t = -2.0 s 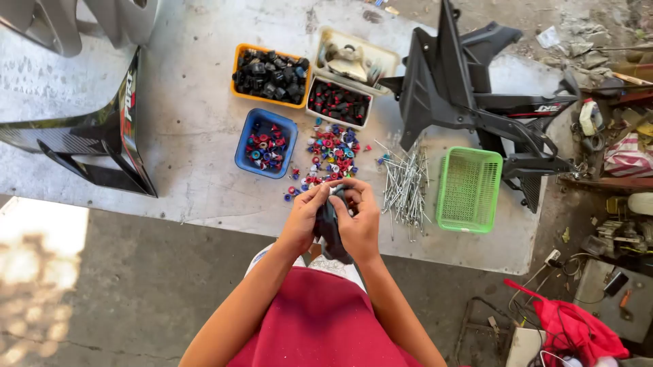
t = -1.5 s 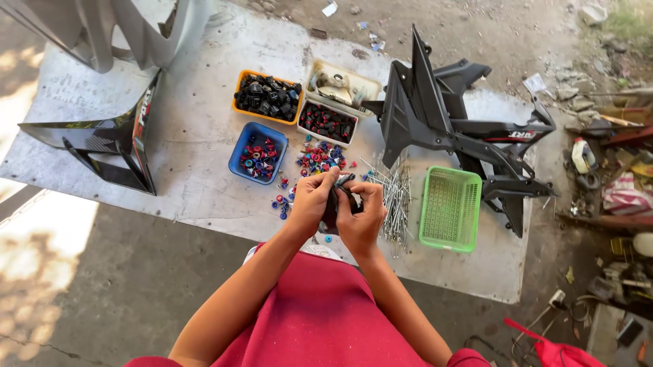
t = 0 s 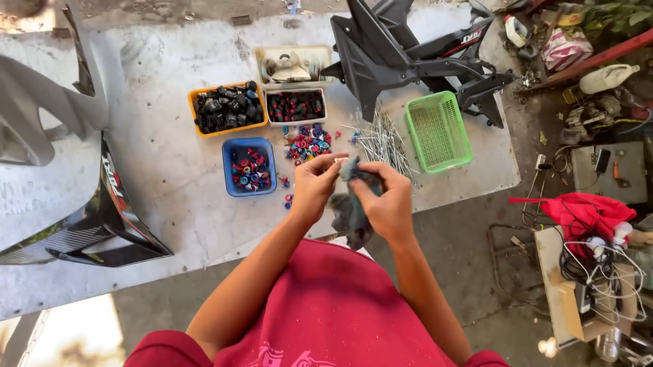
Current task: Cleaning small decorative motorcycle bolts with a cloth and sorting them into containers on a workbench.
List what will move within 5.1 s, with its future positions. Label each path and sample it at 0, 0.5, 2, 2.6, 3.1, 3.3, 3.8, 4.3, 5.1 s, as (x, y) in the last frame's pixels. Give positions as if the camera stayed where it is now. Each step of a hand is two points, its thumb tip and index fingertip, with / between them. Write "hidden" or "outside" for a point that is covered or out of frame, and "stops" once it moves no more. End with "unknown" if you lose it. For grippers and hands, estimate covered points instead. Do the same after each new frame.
grey-blue cleaning cloth: (353, 207) (364, 191) (366, 194) (334, 190) (347, 185) (353, 182) (367, 188) (335, 168) (314, 176)
small handful of colored bolts: (338, 161) (351, 166) (258, 184) (321, 182) (329, 179) (333, 178) (343, 176) (324, 177) (296, 179)
left hand: (344, 164)/(345, 158) (360, 178)/(357, 161) (263, 179)/(265, 185) (316, 167)/(325, 163) (336, 145)/(336, 171) (339, 153)/(340, 187) (328, 150)/(343, 175) (312, 147)/(327, 163) (292, 158)/(291, 163)
right hand: (351, 184)/(357, 171) (358, 166)/(362, 160) (373, 168)/(371, 179) (337, 176)/(336, 169) (345, 169)/(345, 170) (350, 180)/(354, 177) (365, 162)/(354, 163) (330, 175)/(327, 158) (318, 182)/(319, 177)

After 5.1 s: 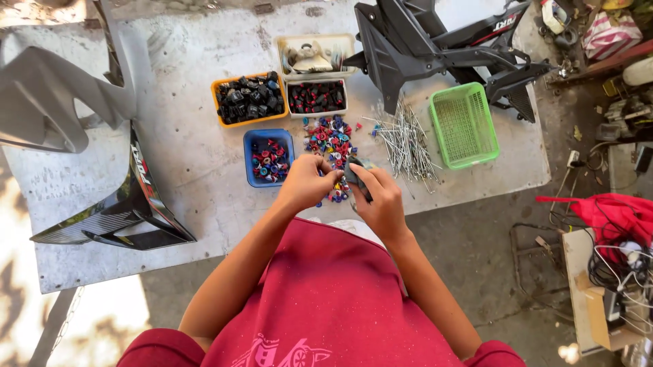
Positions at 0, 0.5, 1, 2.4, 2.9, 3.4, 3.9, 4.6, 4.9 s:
grey-blue cleaning cloth: (354, 176) (361, 192) (402, 208) (358, 205) (354, 215) (422, 176) (405, 189) (395, 260) (363, 256)
small handful of colored bolts: (335, 177) (297, 183) (274, 187) hidden hidden (374, 141) hidden hidden hidden
left hand: (332, 157)/(331, 161) (324, 158)/(329, 166) (277, 176)/(275, 181) (351, 181)/(351, 198) (358, 162)/(352, 190) (384, 146)/(377, 159) (394, 172)/(388, 176) (273, 194)/(266, 179) (284, 178)/(282, 174)
right hand: (358, 182)/(360, 178) (373, 163)/(370, 169) (401, 186)/(403, 201) (354, 193)/(357, 187) (366, 177)/(365, 170) (418, 150)/(414, 145) (399, 156)/(395, 167) (398, 231)/(400, 244) (369, 237)/(370, 250)

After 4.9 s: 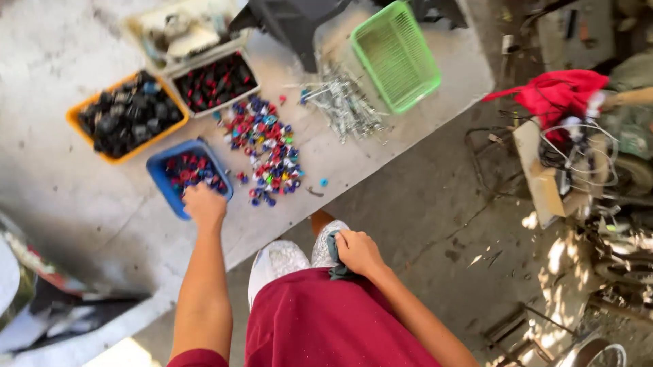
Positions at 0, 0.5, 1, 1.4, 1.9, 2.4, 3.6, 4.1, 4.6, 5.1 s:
grey-blue cleaning cloth: (338, 260) (330, 234) (327, 219) (318, 200) (311, 199) (310, 197) (313, 192) (321, 216) (355, 272) (400, 235)
handful of red and blue bolts: hidden hidden hidden hidden (260, 173) (243, 172) (250, 180) (280, 212) (316, 257) (346, 210)
left hand: (210, 194)/(205, 190) (292, 187)/(267, 163) (280, 167)/(265, 153) (262, 172)/(257, 169) (248, 168)/(252, 160) (242, 170)/(245, 166) (237, 171)/(242, 168) (260, 200)/(276, 189) (321, 247)/(322, 262) (336, 199)/(350, 221)
right hand: (337, 237)/(342, 248) (329, 215)/(335, 226) (333, 207)/(340, 218) (326, 179)/(327, 193) (316, 182)/(315, 195) (318, 180)/(317, 192) (319, 176)/(317, 188) (329, 200)/(330, 206) (357, 247)/(345, 242) (397, 236)/(393, 234)

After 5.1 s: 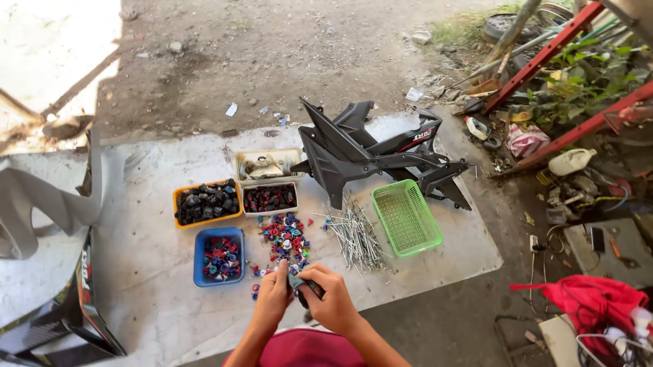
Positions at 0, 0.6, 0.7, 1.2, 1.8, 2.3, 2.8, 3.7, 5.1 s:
grey-blue cleaning cloth: (304, 287) (330, 240) (313, 254) (285, 244) (253, 270) (273, 292) (313, 245) (308, 301) (303, 254)
handful of red and blue bolts: (289, 277) hidden hidden hidden (245, 277) (249, 258) (291, 251) (271, 275) (284, 247)
left hand: (283, 265)/(289, 289) (292, 249)/(299, 268) (283, 249)/(293, 271) (260, 238)/(261, 266) (245, 265)/(242, 285) (260, 248)/(263, 261) (303, 242)/(302, 241) (272, 274)/(276, 279) (278, 246)/(292, 235)
right hand: (302, 288)/(297, 282) (310, 262)/(304, 256) (306, 262)/(300, 259) (270, 250)/(264, 250) (239, 281)/(230, 276) (286, 254)/(282, 252) (306, 247)/(303, 232) (281, 267)/(290, 280) (301, 239)/(296, 234)

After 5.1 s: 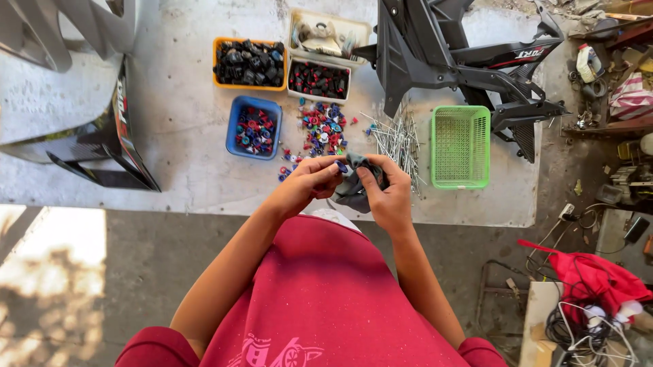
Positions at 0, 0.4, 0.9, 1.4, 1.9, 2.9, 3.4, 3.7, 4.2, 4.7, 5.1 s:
grey-blue cleaning cloth: (359, 186) (367, 187) (343, 210) (301, 195) (307, 199) (350, 206) (358, 227) (333, 214) (293, 192) (310, 185) (350, 161)
handful of red and blue bolts: (340, 169) (349, 183) (329, 169) (285, 167) (284, 178) (332, 162) (298, 170) (282, 173) hidden hidden hidden
left hand: (334, 167)/(351, 159) (353, 180)/(355, 181) (336, 171)/(340, 158) (294, 165)/(292, 169) (298, 182)/(296, 184) (333, 163)/(324, 167) (238, 139)/(243, 149) (283, 171)/(286, 168) (304, 161)/(309, 173) (327, 146)/(334, 152) (343, 131)/(349, 135)
right hand: (362, 168)/(358, 162) (365, 186)/(363, 183) (346, 175)/(345, 176) (299, 175)/(303, 171) (323, 180)/(320, 182) (361, 169)/(358, 176) (359, 203)/(360, 208) (339, 192)/(336, 191) (299, 179)/(300, 175) (323, 161)/(327, 166) (346, 147)/(350, 148)

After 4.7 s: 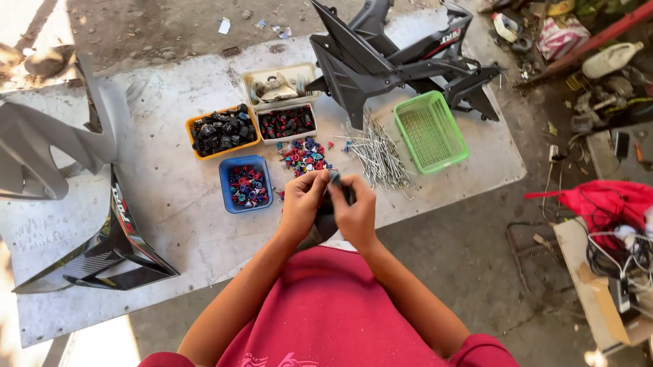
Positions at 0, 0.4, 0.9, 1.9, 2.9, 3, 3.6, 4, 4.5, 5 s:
grey-blue cleaning cloth: (328, 212) (354, 178) (365, 185) (323, 226) (324, 183) (339, 185) (361, 159) (330, 213) (342, 237) (316, 229)
left hand: (329, 173)/(337, 175) (337, 156)/(343, 158) (334, 171)/(343, 165) (291, 182)/(313, 181) (317, 164)/(313, 171) (334, 166)/(330, 172) (328, 175)/(332, 184) (269, 204)/(269, 206) (289, 165)/(284, 160) (296, 172)/(298, 163)
right hand: (330, 187)/(335, 190) (345, 167)/(349, 167) (354, 177)/(358, 178) (319, 189)/(314, 190) (324, 170)/(315, 161) (339, 166)/(330, 169) (336, 173)/(337, 170) (330, 181)/(336, 197) (348, 232)/(346, 244) (326, 224)/(323, 235)

